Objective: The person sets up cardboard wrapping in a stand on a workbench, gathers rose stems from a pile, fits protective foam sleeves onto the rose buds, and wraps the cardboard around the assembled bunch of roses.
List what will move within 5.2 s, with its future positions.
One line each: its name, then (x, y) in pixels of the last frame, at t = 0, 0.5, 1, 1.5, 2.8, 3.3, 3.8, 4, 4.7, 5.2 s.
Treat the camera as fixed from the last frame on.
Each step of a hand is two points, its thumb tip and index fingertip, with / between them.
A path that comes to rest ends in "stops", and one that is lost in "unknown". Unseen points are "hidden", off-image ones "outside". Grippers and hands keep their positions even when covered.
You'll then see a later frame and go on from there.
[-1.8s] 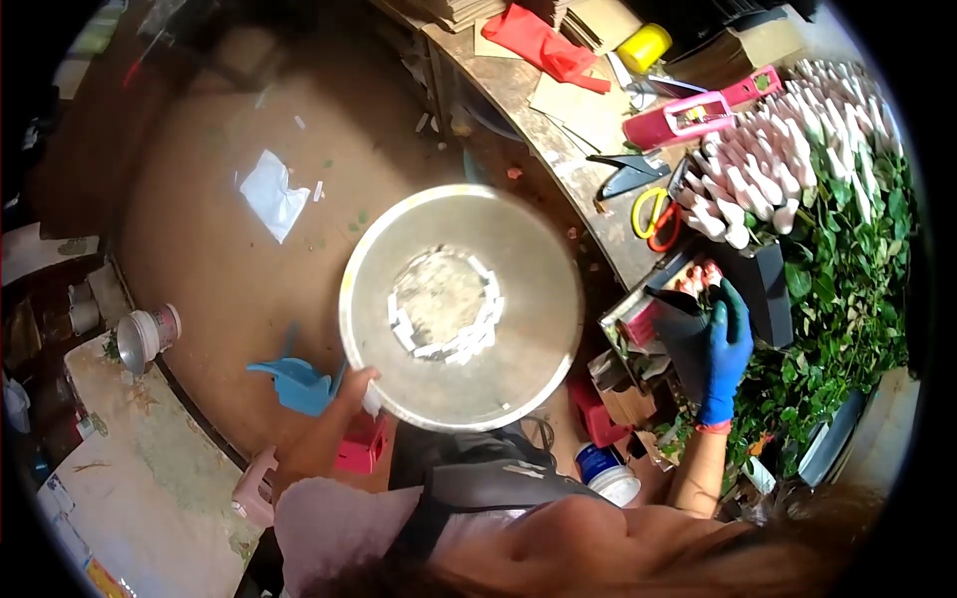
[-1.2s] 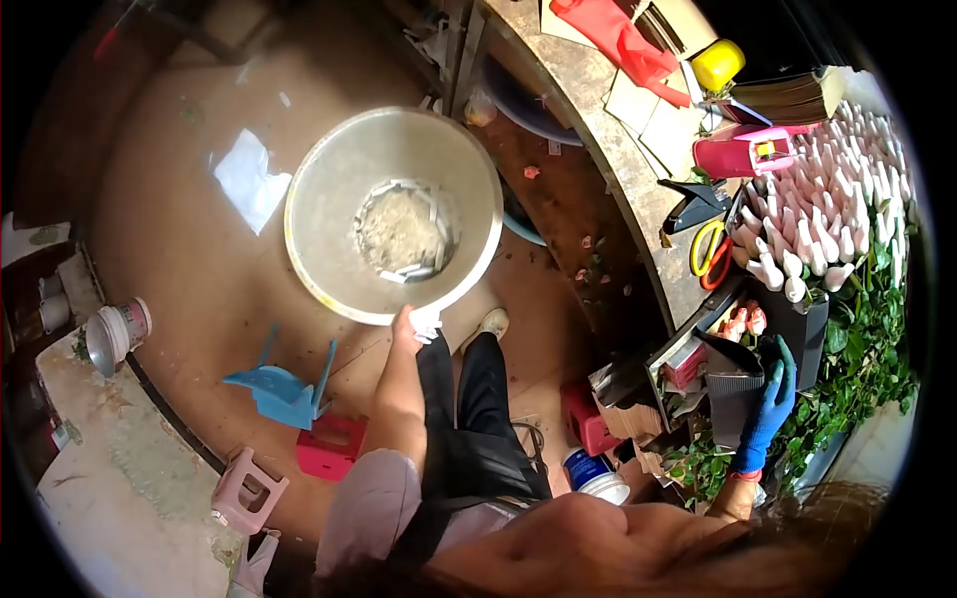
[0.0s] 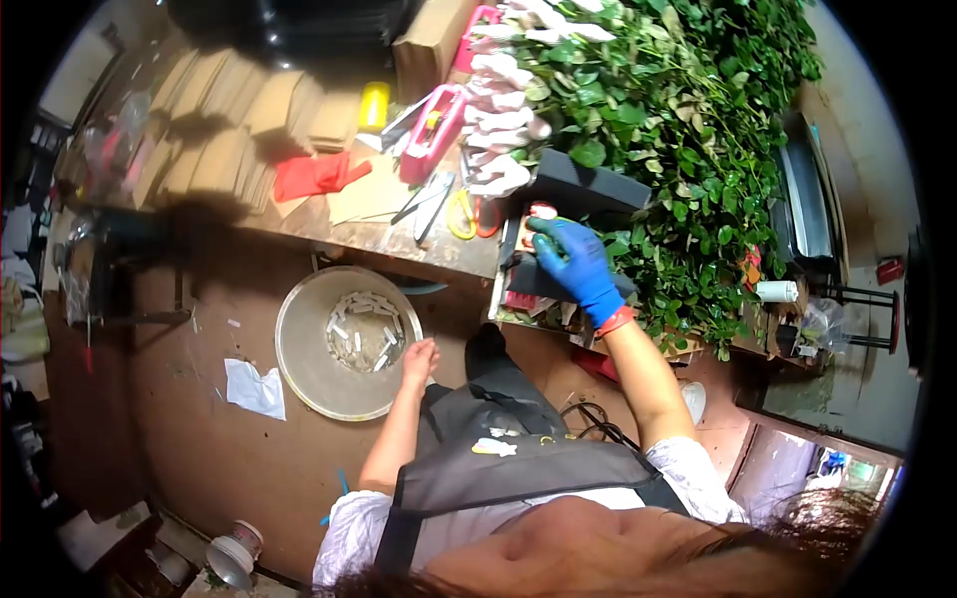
left hand: (430, 342)/(431, 339) (495, 239)/(497, 227) (534, 250)/(521, 211) (533, 267)/(520, 216) (537, 233)/(522, 221) (545, 222)/(536, 210) (539, 226)/(532, 212) (542, 225)/(532, 212) (536, 227)/(527, 214) (534, 244)/(523, 209)
right hand: (538, 242)/(535, 223) (567, 264)/(565, 256) (542, 268)/(545, 261) (546, 249)/(549, 242) (544, 225)/(550, 226) (555, 222)/(559, 220) (545, 213)/(558, 224) (544, 217)/(548, 219) (546, 221)/(541, 212) (547, 261)/(550, 255)

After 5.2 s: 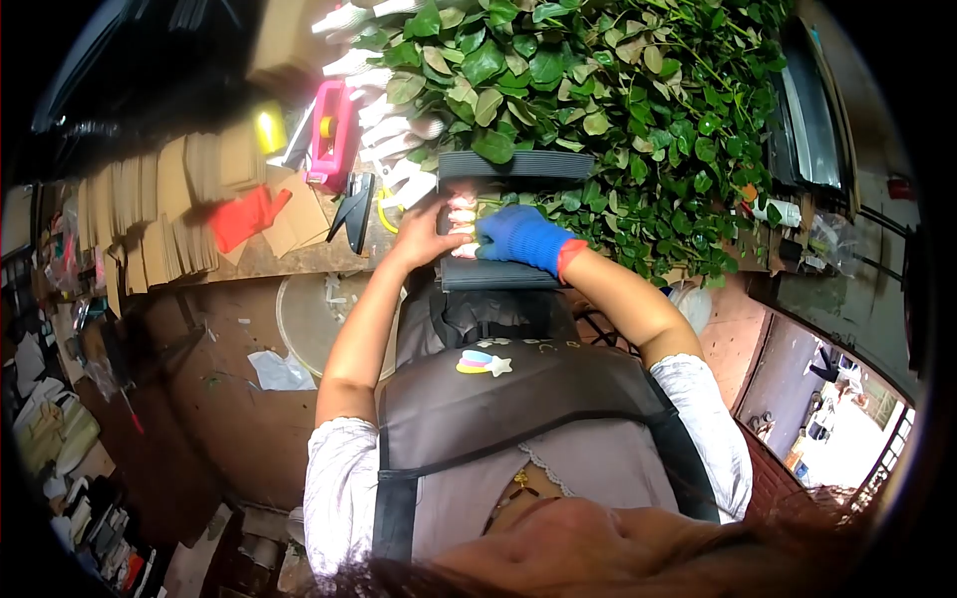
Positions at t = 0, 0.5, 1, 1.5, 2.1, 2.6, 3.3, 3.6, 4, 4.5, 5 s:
red rubber glove: (245, 217) (245, 217) (245, 217) (245, 217) (245, 217) (246, 213) (286, 238) (291, 242) (328, 256) (316, 275) (293, 234)
left hand: (466, 236)/(450, 194) (467, 241)/(451, 194) (469, 240)/(451, 195) (469, 240)/(453, 195) (284, 218)/(279, 216) (212, 230)/(207, 228) (306, 280)/(298, 269) (312, 279)/(306, 268) (359, 301)/(350, 280) (316, 296)/(291, 260) (267, 258)/(269, 234)
right hand: (483, 253)/(489, 238) (472, 251)/(484, 234) (473, 217)/(469, 204) (456, 284)/(446, 243) (454, 291)/(442, 258) (456, 290)/(444, 254) (394, 289)/(384, 261) (347, 303)/(347, 276) (348, 293)/(358, 274) (343, 317)/(344, 303) (335, 309)/(330, 293)

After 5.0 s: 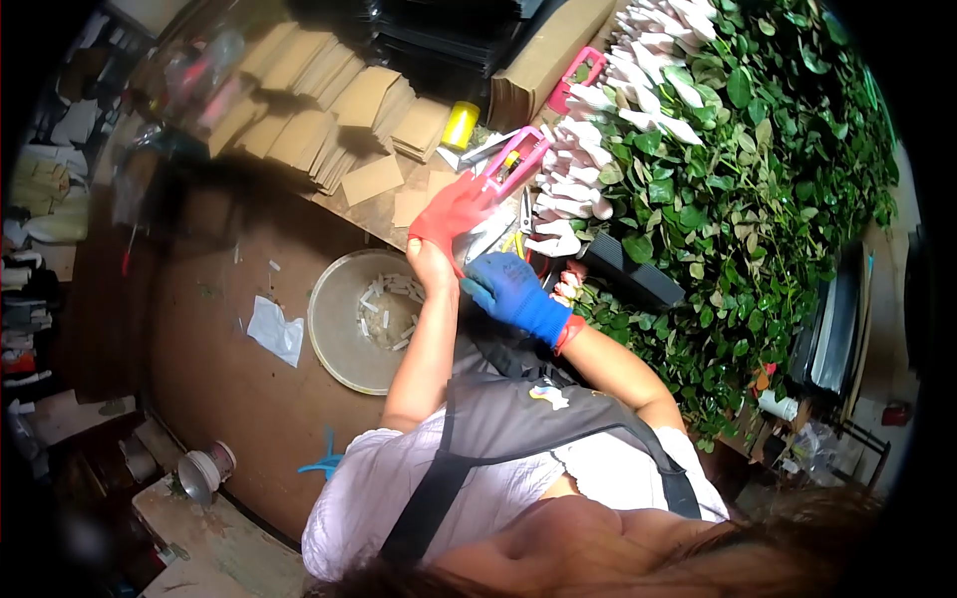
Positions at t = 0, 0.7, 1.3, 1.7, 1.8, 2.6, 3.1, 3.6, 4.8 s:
red rubber glove: (452, 214) (466, 197) (539, 156) (539, 160) (531, 177) (516, 202) (547, 257) (554, 239) (580, 303)
left hand: (429, 213)/(439, 198) (487, 208)/(489, 169) (620, 196)/(618, 145) (624, 196)/(621, 141) (621, 194)/(619, 138) (617, 189)/(609, 128) (560, 225)/(612, 137) (577, 191)/(629, 136) (575, 263)/(668, 220)
right hand: (467, 289)/(468, 275) (473, 278)/(483, 272) (496, 269)/(514, 257) (472, 299)/(489, 287) (469, 302)/(485, 290) (467, 310)/(481, 296) (603, 233)/(592, 192) (578, 270)/(540, 247) (673, 241)/(619, 176)

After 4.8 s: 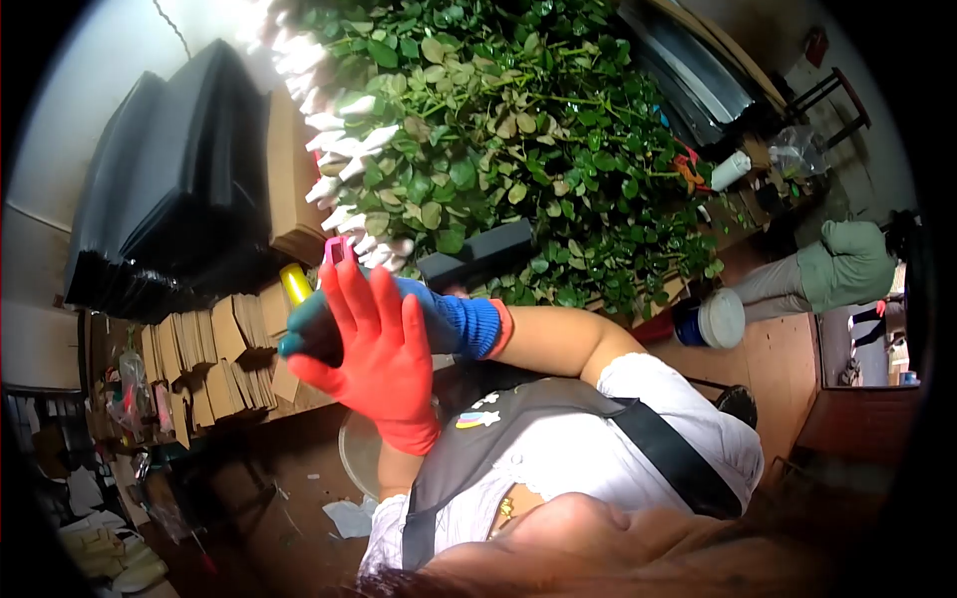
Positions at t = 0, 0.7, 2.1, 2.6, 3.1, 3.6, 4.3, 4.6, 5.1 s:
red rubber glove: (377, 359) (349, 364) hidden hidden hidden hidden hidden hidden hidden
black corrugated cardboard sheet: (206, 138) (206, 138) (159, 147) (159, 150) (158, 147) (156, 150) (146, 162) (73, 183) (435, 189)
left hand: (289, 374)/(306, 287) (410, 378)/(331, 313) (147, 212)/(123, 180) (132, 218)/(122, 181) (147, 209)/(131, 168) (144, 204)/(128, 163) (115, 170)/(112, 156) (44, 267)/(52, 283) (394, 294)/(396, 289)
right hand: (355, 270)/(308, 270) (407, 316)/(366, 342) (473, 322)/(466, 307) (473, 324)/(469, 307) (471, 324)/(469, 307) (472, 325)/(470, 307) (473, 325)/(469, 305) (473, 325)/(467, 307) (500, 254)/(478, 248)

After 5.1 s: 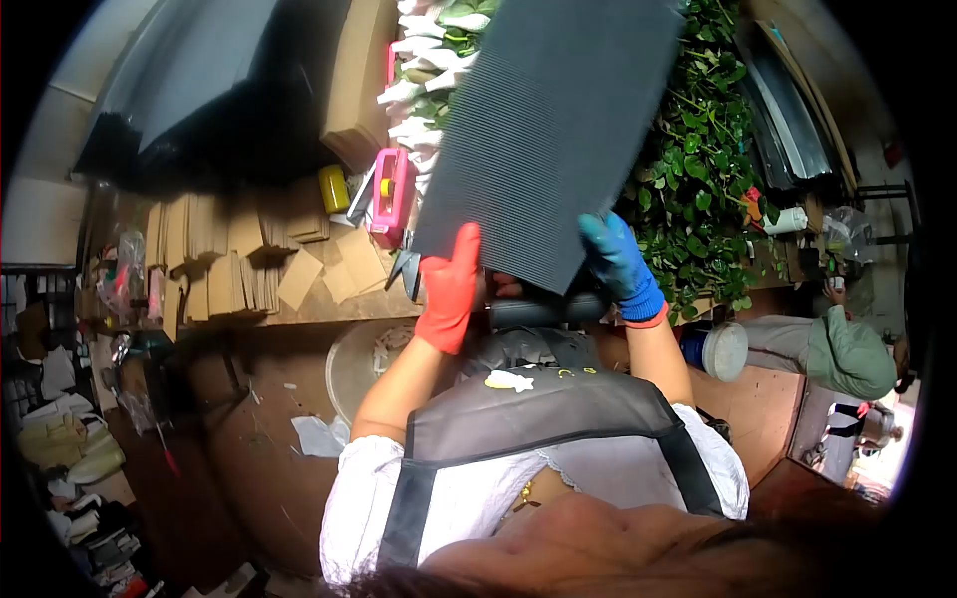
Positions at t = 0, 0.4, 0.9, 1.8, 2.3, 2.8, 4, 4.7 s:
black corrugated cardboard sheet: (547, 132) (551, 150) (543, 178) (548, 191) (558, 178) (557, 178) (537, 166) (531, 162)
small brown cardboard piece: (363, 259) (363, 259) (363, 259) (363, 259) (355, 257) (352, 269) (513, 275) (508, 265)
left hand: (465, 228)/(465, 222) (504, 260)/(501, 263) (485, 264)/(474, 265) (534, 281)/(534, 243) (527, 258)/(531, 240) (520, 255)/(527, 243) (515, 274)/(518, 264) (515, 277)/(523, 266)
right hand: (588, 222)/(562, 207) (593, 242)/(595, 238) (543, 290)/(527, 280) (502, 226)/(506, 207) (358, 268)/(343, 264) (357, 263)/(340, 261) (532, 255)/(542, 259) (629, 157)/(628, 128)

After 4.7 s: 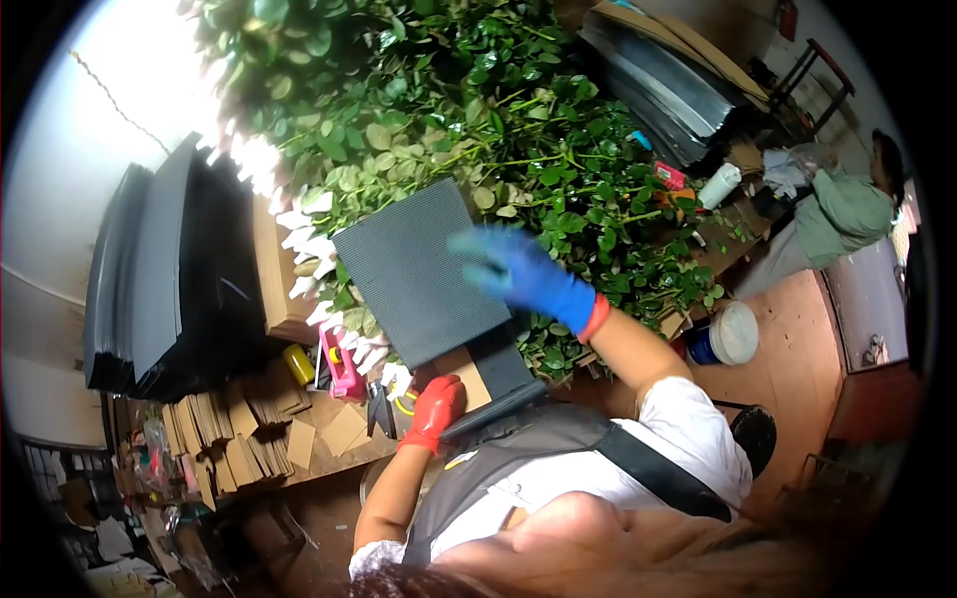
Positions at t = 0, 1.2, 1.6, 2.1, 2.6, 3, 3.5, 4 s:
leafy rose stem with white sleeve: hidden (459, 175) (423, 111) (401, 137) hidden hidden hidden hidden
bunch of leafy roses with white sleeves: hidden hidden hidden hidden hidden hidden (477, 200) (468, 183)
right hand: (473, 276)/(458, 251) (494, 208)/(483, 184) (479, 86)/(458, 70) (436, 131)/(425, 108) (539, 212)/(519, 187) (537, 195)/(526, 177) (517, 235)/(502, 208) (497, 210)/(493, 191)

